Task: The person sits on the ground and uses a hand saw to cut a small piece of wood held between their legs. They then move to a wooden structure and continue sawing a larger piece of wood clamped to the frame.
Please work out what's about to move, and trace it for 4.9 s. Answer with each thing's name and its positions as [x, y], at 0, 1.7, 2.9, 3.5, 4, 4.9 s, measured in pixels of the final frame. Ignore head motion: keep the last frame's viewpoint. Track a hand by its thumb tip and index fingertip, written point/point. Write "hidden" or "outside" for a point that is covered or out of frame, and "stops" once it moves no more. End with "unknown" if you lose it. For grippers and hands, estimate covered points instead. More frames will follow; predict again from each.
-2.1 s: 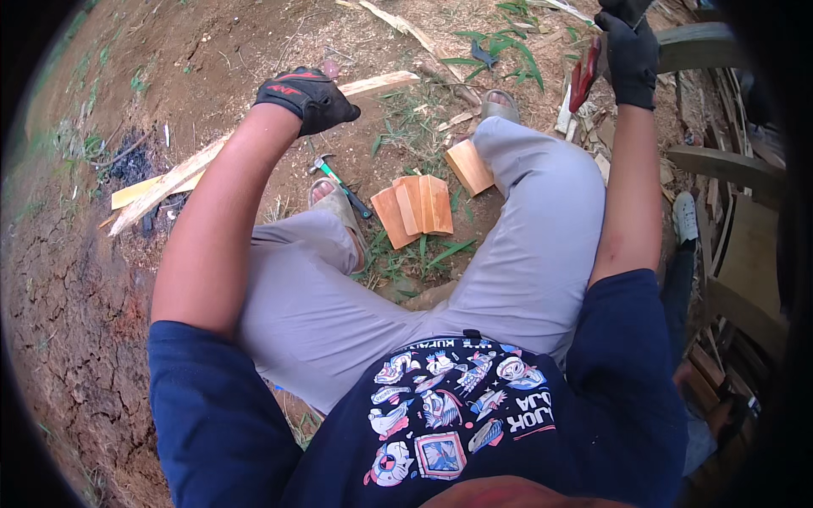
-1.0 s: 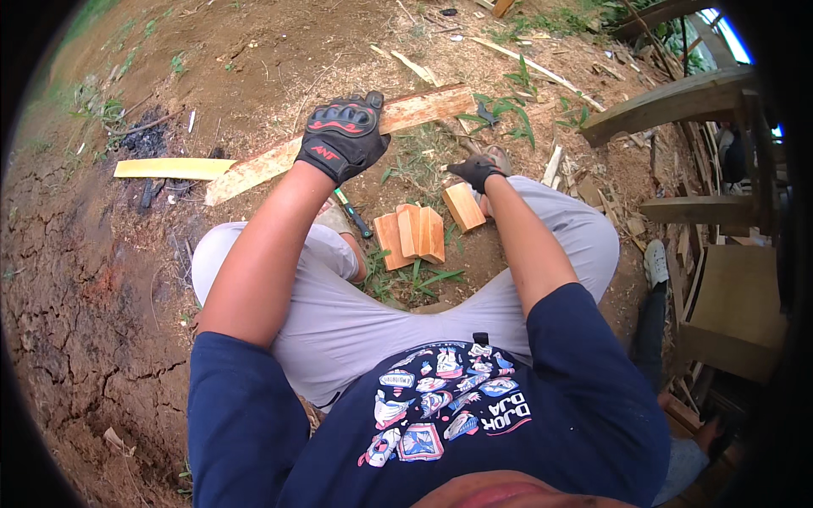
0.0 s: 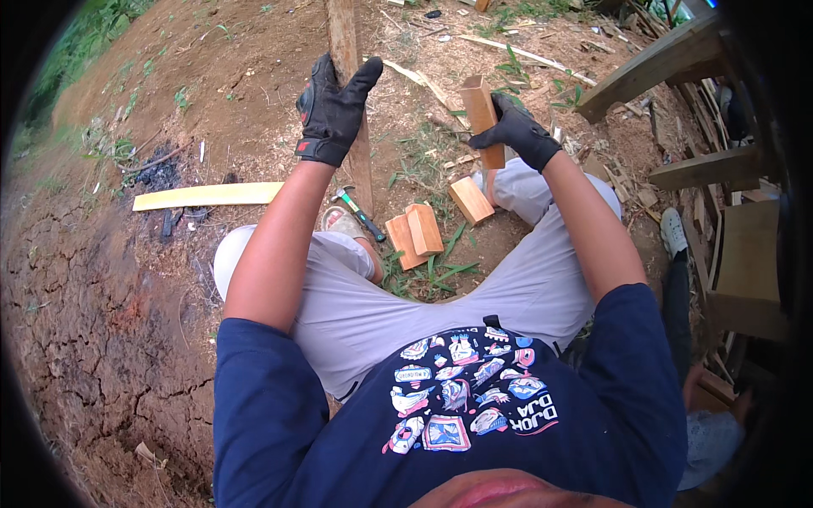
long rough wooden plank: [357, 127] [515, 173] [537, 130] [567, 104] [552, 86] [539, 82]
short orange wooden block: [483, 121] [705, 211] [709, 204] [697, 207] [669, 208] [621, 177]
left hand: [383, 61]/[352, 58] [523, 201]/[510, 152] [546, 166]/[521, 110] [539, 119]/[546, 86] [521, 96]/[530, 86] [510, 87]/[516, 79]
right hand: [470, 144]/[485, 102] [572, 177]/[618, 144] [560, 156]/[626, 137] [573, 149]/[635, 152] [608, 116]/[616, 87] [598, 103]/[591, 92]

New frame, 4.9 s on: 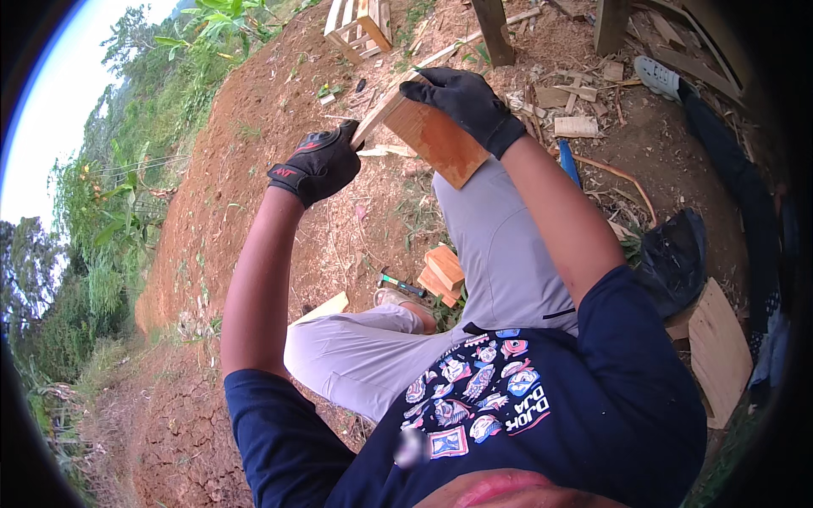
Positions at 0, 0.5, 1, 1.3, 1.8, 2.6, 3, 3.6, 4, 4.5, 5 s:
short orange wooden block: [438, 140] [438, 142] [435, 142] [430, 146] [428, 153] [435, 140] stops
red-handled hand saw: [569, 168] [569, 168] [569, 168] [569, 168] [569, 168] [569, 168] [573, 212] [575, 212] [604, 199] [603, 203] [601, 185]
left hand: [348, 156]/[351, 143] [346, 154]/[350, 133] [343, 153]/[349, 138] [339, 158]/[346, 141] [334, 167]/[342, 142] [337, 161]/[343, 145] [336, 162]/[342, 144] [343, 154]/[347, 136] [343, 154]/[350, 137] [348, 151]/[355, 133] [350, 148]/[353, 132]
right hand: [412, 89]/[410, 82] [410, 96]/[411, 84] [408, 97]/[411, 82] [397, 101]/[410, 82] [393, 107]/[409, 90] [528, 165]/[541, 147] [568, 267]/[573, 257] [568, 259]/[569, 252] [625, 237]/[638, 222] [620, 261]/[623, 243] [618, 217]/[626, 218]

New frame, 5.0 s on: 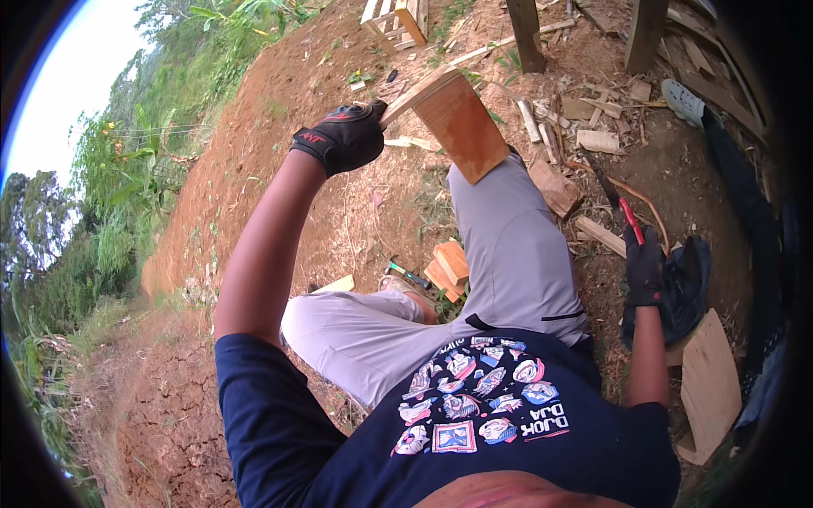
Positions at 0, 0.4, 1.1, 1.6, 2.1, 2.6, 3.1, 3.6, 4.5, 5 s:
long rough wooden plank: [393, 112] [393, 112] [393, 112] [399, 110] [399, 110] [402, 107] [403, 111] [407, 109] [412, 106] [415, 107]
red-handled hand saw: [615, 199] [575, 126] [430, 81] [387, 92] [391, 95] [392, 95] [398, 103] [406, 107] [402, 106] [414, 112]
left hand: [374, 131]/[379, 116] [375, 132]/[380, 115] [374, 131]/[381, 114] [378, 128]/[384, 108] [378, 127]/[388, 107] [378, 126]/[385, 109] [379, 129]/[384, 109] [386, 125]/[388, 109] [394, 116]/[388, 109] [393, 122]/[393, 109]
right hand: [628, 233]/[636, 236] [617, 151]/[627, 124] [493, 150]/[492, 102] [458, 155]/[460, 108] [469, 160]/[456, 136] [467, 161]/[466, 115] [474, 172]/[474, 132] [477, 185]/[482, 140] [482, 172]/[487, 133] [486, 181]/[489, 143]

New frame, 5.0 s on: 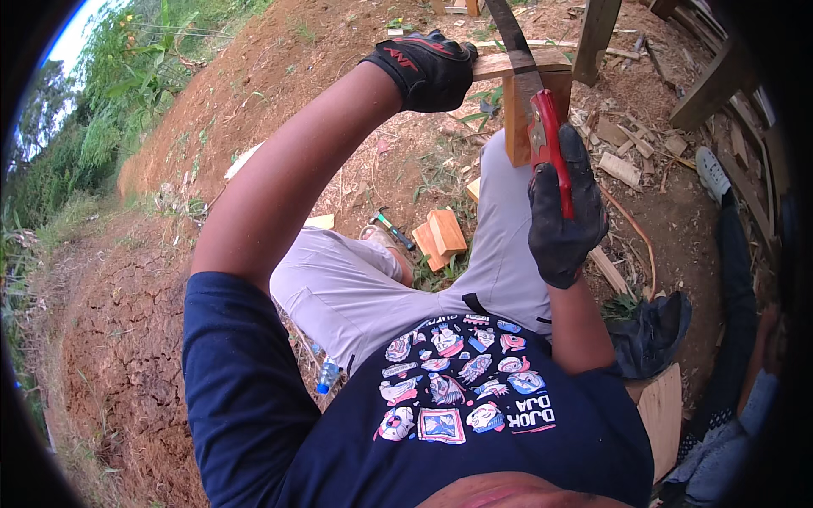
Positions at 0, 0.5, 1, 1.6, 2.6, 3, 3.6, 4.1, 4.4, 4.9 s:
long rough wooden plank: [484, 67] [494, 70] [372, 133] [367, 132] [428, 143] [420, 145] [397, 165] [403, 161] [424, 154] [419, 172]
red-handled hand saw: [525, 70] [543, 86] [553, 88] [554, 99] [569, 120] [542, 115] [542, 139] [572, 186] [626, 165] [525, 100]
left hand: [456, 72]/[458, 60] [463, 76]/[461, 67] [482, 89]/[488, 72] [490, 95]/[478, 82] [528, 126]/[518, 117] [511, 136]/[500, 126] [497, 145]/[484, 140] [498, 142]/[485, 136] [501, 140]/[492, 129] [493, 153]/[492, 139]
right hand: [543, 167]/[557, 132] [552, 184]/[577, 153] [566, 189]/[591, 156] [569, 207]/[584, 177] [585, 203]/[600, 171] [575, 176]/[583, 148] [578, 195]/[584, 167] [613, 266]/[623, 234] [642, 256]/[656, 226] [556, 154]/[566, 126]

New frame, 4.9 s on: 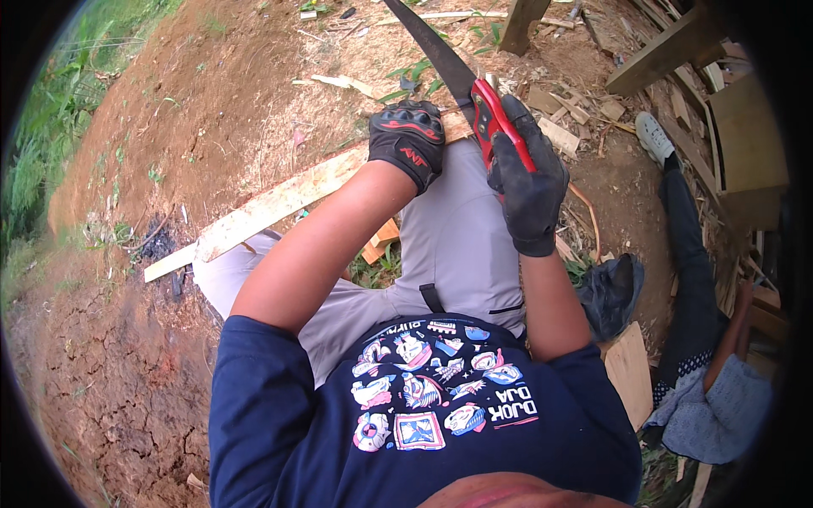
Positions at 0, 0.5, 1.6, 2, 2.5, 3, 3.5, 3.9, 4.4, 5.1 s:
long rough wooden plank: [340, 170] [331, 188] [329, 190] [323, 189] [323, 186] [312, 195] [313, 193] [431, 125] [411, 126] [434, 128]
red-handled hand saw: [460, 81] [439, 92] [444, 104] [463, 130] [437, 99] [477, 141] [482, 154] [454, 118] [493, 168] [553, 103]
left hand: [422, 140]/[419, 124] [412, 139]/[407, 127] [410, 140]/[405, 130] [407, 143]/[398, 131] [410, 142]/[405, 128] [409, 144]/[401, 130] [408, 145]/[395, 130] [405, 144]/[389, 130] [394, 148]/[381, 134] [430, 146]/[412, 123]
right hand: [497, 140]/[508, 108] [485, 151]/[490, 120] [491, 163]/[489, 136] [517, 198]/[519, 165] [487, 159]/[489, 124] [526, 212]/[530, 178] [533, 227]/[537, 191] [502, 180]/[505, 145] [569, 248]/[574, 206] [574, 167]/[588, 138]

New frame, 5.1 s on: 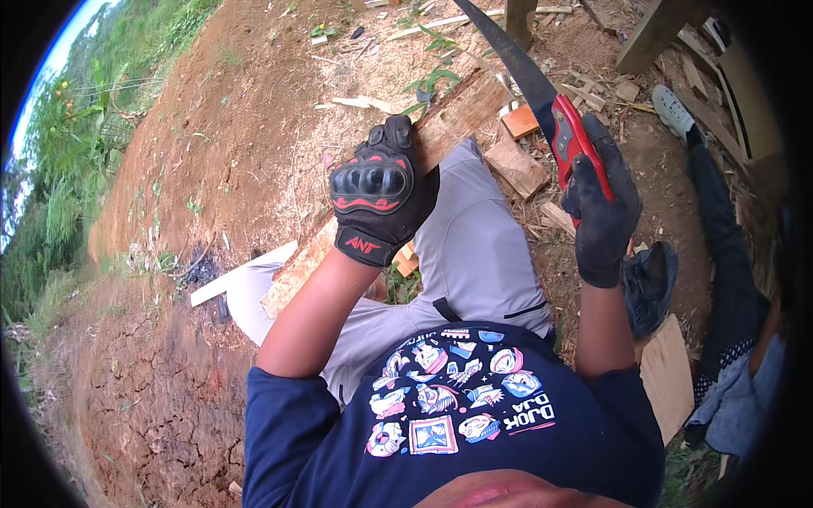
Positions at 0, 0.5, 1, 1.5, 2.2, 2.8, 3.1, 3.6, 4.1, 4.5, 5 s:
long rough wooden plank: [429, 142] [451, 129] [380, 130] [359, 108] [340, 224] [331, 237] [398, 158] [400, 133] [337, 125] [282, 152] [280, 147]
red-handled hand saw: [540, 95] [461, 40] [334, 38] outside [429, 105] [412, 119] [455, 157] [596, 146] [361, 43] [220, 124] [248, 85]
left hand: [429, 160]/[408, 141] [466, 164]/[423, 128] [396, 134]/[399, 144] [384, 116]/[349, 105] [399, 171]/[394, 152] [392, 177]/[381, 158] [385, 181]/[373, 168] [406, 157]/[373, 149] [370, 124]/[349, 126] [299, 142]/[302, 139] [296, 142]/[314, 134]
right hand: [572, 158]/[584, 124] [510, 79]/[508, 77] [375, 32]/[382, 31] [512, 35]/outside [484, 167]/[492, 127] [468, 161]/[464, 132] [521, 212]/[517, 182] [652, 245]/[657, 204] [405, 83]/[412, 37] [266, 139]/[269, 108] [282, 101]/[277, 58]

